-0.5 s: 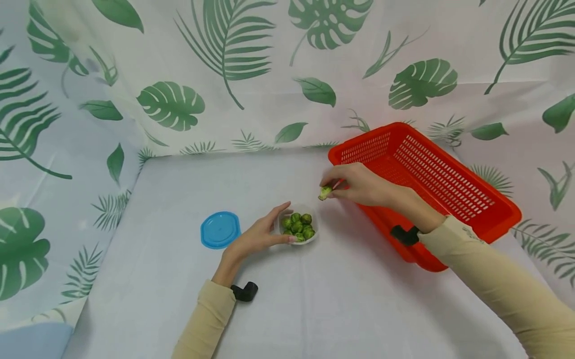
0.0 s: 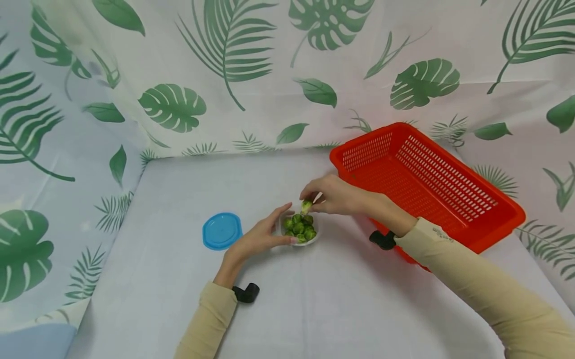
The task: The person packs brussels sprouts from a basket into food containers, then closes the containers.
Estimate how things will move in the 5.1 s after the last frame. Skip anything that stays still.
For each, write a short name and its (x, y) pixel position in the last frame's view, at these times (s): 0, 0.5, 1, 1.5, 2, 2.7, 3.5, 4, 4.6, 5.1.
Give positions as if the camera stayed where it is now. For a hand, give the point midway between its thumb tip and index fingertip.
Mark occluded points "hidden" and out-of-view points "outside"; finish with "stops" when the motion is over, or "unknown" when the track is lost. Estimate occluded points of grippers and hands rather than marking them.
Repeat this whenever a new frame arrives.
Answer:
pale green brussels sprout: (306, 206) (294, 219) (289, 225) (286, 229) stops
right hand: (315, 208) (304, 219) (298, 226) (294, 227) (296, 232) (297, 231) (329, 198) (354, 176) (361, 174) (359, 174)

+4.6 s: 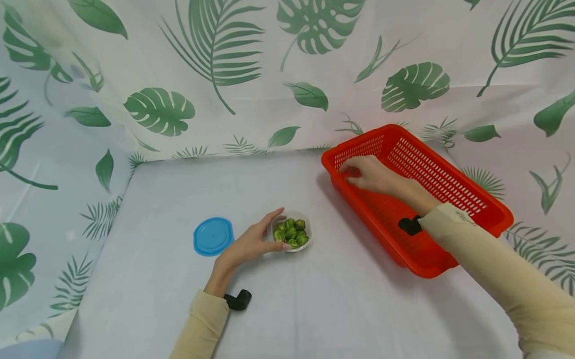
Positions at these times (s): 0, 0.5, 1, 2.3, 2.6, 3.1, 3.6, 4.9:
green brussels sprout: hidden hidden hidden (355, 179) (353, 178) (349, 177) (333, 186) (289, 218)
right hand: (353, 177) (351, 176) (350, 180) (363, 179) (363, 179) (358, 179) (342, 188) (299, 220)

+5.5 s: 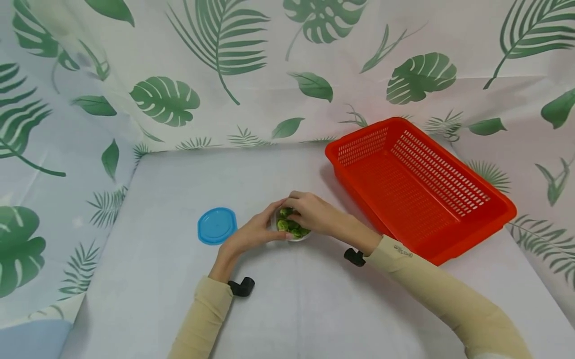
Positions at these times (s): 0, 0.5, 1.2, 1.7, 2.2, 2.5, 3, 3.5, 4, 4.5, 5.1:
blue plastic lid: (217, 225) (217, 225) (217, 225) (217, 225) (217, 225) (219, 226) (219, 224) (220, 225) (232, 213) (264, 206) (287, 209)
right hand: (295, 214) (294, 215) (301, 210) (309, 220) stops

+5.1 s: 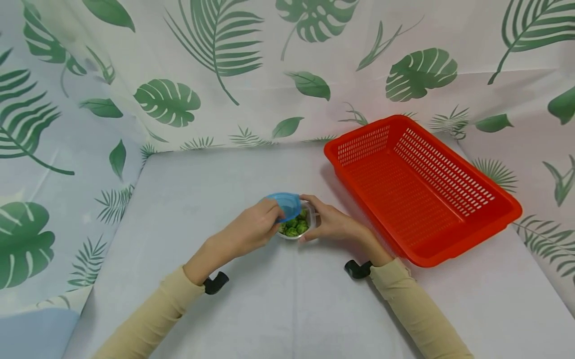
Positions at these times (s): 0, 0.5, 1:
blue plastic lid: (282, 207) (292, 217) (293, 218)
left hand: (290, 221) (301, 232) (301, 230)

